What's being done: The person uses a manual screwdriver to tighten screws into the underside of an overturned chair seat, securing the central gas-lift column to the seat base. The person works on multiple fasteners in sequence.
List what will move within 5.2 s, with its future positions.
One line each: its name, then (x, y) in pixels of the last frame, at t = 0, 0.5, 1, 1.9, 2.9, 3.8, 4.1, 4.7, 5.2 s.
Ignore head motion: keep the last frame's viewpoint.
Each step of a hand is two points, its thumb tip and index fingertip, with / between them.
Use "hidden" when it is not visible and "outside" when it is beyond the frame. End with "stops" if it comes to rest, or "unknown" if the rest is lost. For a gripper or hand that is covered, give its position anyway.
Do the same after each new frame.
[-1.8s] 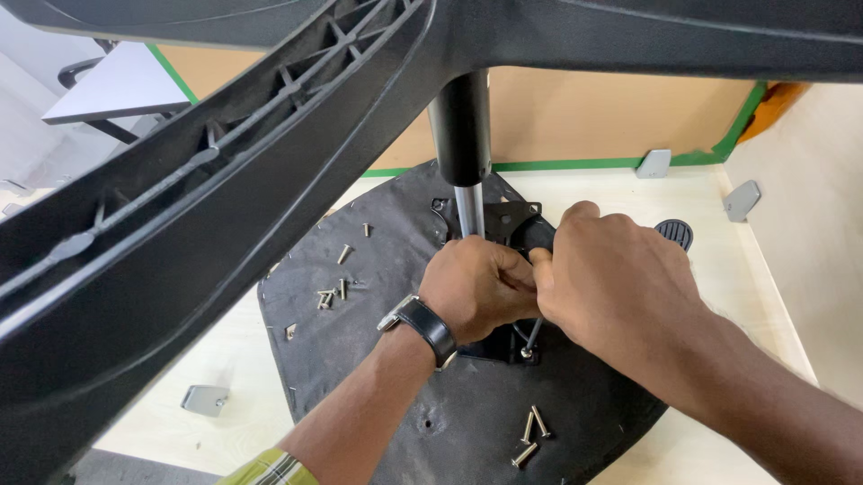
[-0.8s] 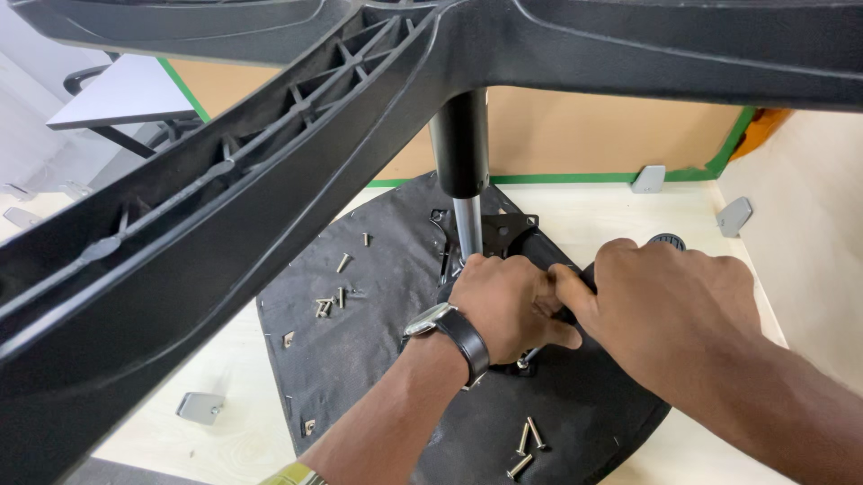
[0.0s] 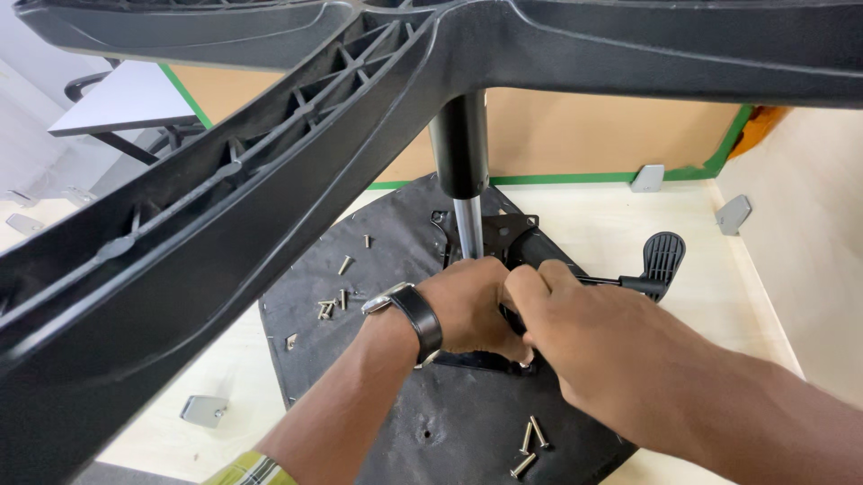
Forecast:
black-handled screwdriver: (515, 318) (537, 306) (536, 316) (521, 313) (531, 310) (534, 321) (527, 303) (527, 320) (538, 318)
left hand: (527, 360)/(528, 332) (528, 341)/(509, 320) (542, 335)/(523, 312) (535, 358)/(518, 312) (550, 341)/(519, 321) (530, 347)/(516, 329) (531, 352)/(516, 331) (530, 326)/(516, 306) (559, 332)/(523, 314)
right hand: (555, 349)/(533, 311) (533, 302)/(585, 292) (530, 293)/(591, 299) (559, 323)/(567, 303) (529, 298)/(580, 339) (561, 330)/(555, 317) (548, 319)/(558, 290) (519, 287)/(557, 274) (541, 289)/(577, 296)

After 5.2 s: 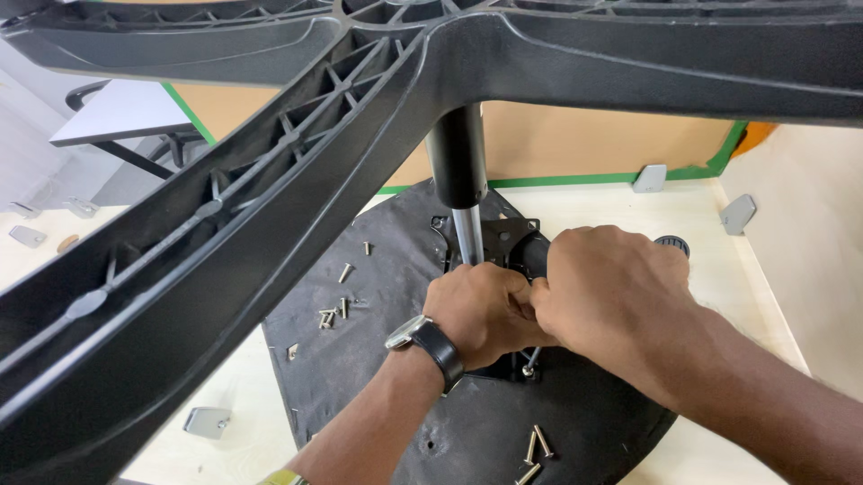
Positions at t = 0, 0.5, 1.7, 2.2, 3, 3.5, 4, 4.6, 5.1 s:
black-handled screwdriver: (542, 326) (542, 316) (530, 334) (533, 327) (537, 316) (528, 305) (530, 324) stops
left hand: (564, 340)/(528, 321) (548, 336)/(526, 325) (524, 334)/(509, 318) (535, 335)/(524, 302) (536, 343)/(530, 314) (538, 344)/(514, 329) (550, 341)/(525, 326) (552, 348)/(516, 330) (534, 355)/(534, 323)
right hand: (544, 298)/(581, 304) (547, 312)/(553, 275) (519, 296)/(559, 279) (528, 306)/(565, 302) (549, 320)/(547, 289) (536, 320)/(559, 295) (541, 313)/(578, 325) (535, 310)/(570, 317) (550, 328)/(558, 304)

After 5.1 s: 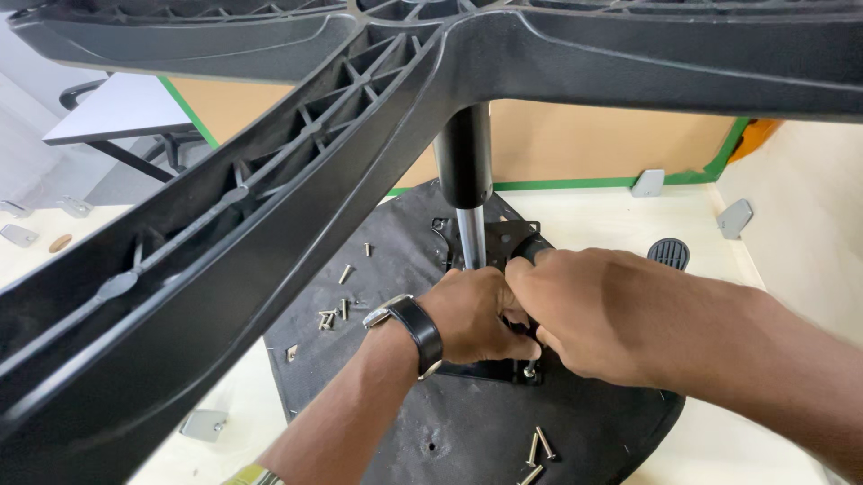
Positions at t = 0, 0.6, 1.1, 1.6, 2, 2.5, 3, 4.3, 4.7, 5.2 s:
black-handled screwdriver: (531, 326) (522, 319) (531, 330) (541, 318) (533, 323) (536, 309) (548, 317) (556, 303) (551, 309) (540, 312)
left hand: (532, 355)/(532, 324) (537, 337)/(509, 326) (557, 353)/(524, 329) (548, 344)/(527, 325) (550, 375)/(530, 335) (529, 348)/(516, 329) (558, 356)/(537, 333) (532, 386)/(509, 357) (517, 383)/(518, 361) (524, 371)/(518, 367)
right hand: (549, 327)/(557, 304) (526, 312)/(561, 310) (527, 310)/(568, 314) (540, 332)/(567, 287) (551, 343)/(570, 319) (540, 320)/(575, 310) (548, 316)/(599, 336) (571, 304)/(575, 273) (566, 314)/(562, 275) (541, 322)/(534, 273)

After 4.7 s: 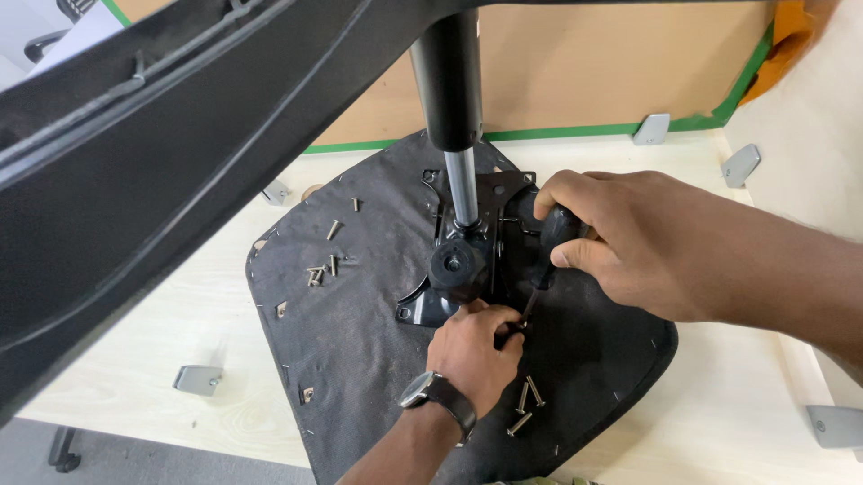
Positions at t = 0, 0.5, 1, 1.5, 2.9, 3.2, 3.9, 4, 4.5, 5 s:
black-handled screwdriver: (550, 256) (538, 259) (537, 256) (533, 261) (539, 266) (537, 266) (520, 274) (519, 269) (552, 255) (533, 262)
left hand: (516, 339)/(517, 317) (523, 326)/(517, 323) (525, 326)/(517, 321) (524, 326)/(514, 319) (537, 315)/(526, 321) (539, 319)/(523, 321) (527, 321)/(523, 323) (532, 319)/(531, 318) (545, 314)/(532, 319) (551, 344)/(521, 291)
right hand: (566, 259)/(562, 220) (539, 268)/(532, 218) (549, 265)/(545, 219) (506, 238)/(556, 254) (506, 249)/(578, 247) (505, 253)/(572, 258) (551, 288)/(507, 263) (532, 278)/(493, 246) (514, 243)/(593, 249) (511, 248)/(521, 193)

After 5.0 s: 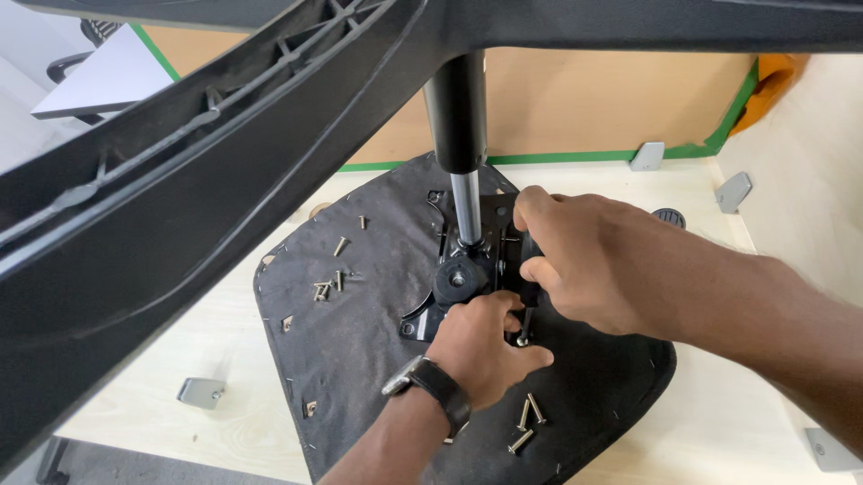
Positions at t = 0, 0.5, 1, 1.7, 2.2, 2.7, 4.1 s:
left hand: (547, 358)/(518, 306) (548, 303)/(527, 310) (526, 311)/(516, 299) (532, 297)/(507, 285) (536, 310)/(522, 285) (527, 316)/(518, 306) (544, 317)/(504, 310)
right hand: (510, 264)/(519, 213) (515, 278)/(562, 250) (536, 278)/(521, 261) (530, 286)/(595, 275) (527, 262)/(566, 268) (555, 294)/(549, 267) (511, 258)/(585, 260)

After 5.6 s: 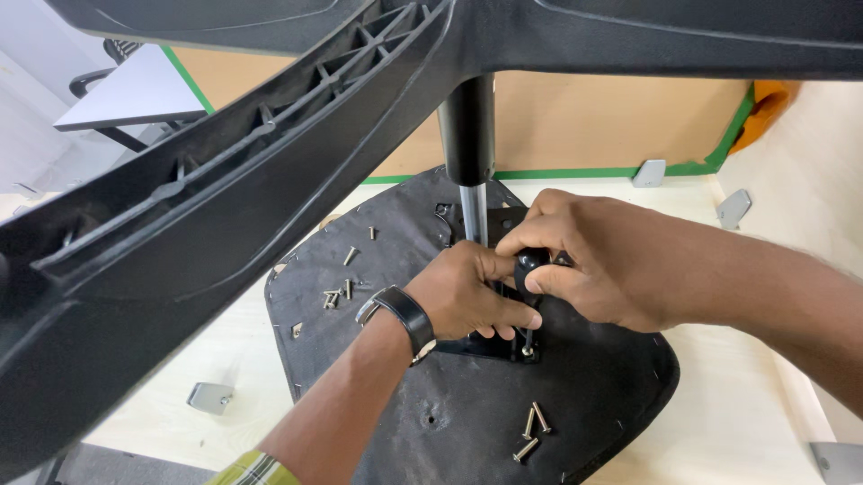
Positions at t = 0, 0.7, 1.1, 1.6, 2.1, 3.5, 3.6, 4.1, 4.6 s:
left hand: (537, 321)/(521, 312) (550, 319)/(515, 316) (536, 316)/(545, 280) (533, 323)/(520, 316) (538, 322)/(519, 309) (546, 320)/(516, 311) (544, 323)/(512, 319) (535, 322)/(534, 311) (546, 322)/(518, 309)
right hand: (537, 288)/(509, 262) (531, 270)/(584, 275) (536, 279)/(579, 270) (571, 289)/(526, 274) (507, 269)/(596, 282) (530, 278)/(608, 289) (524, 272)/(598, 271) (580, 290)/(535, 275) (512, 273)/(587, 270)

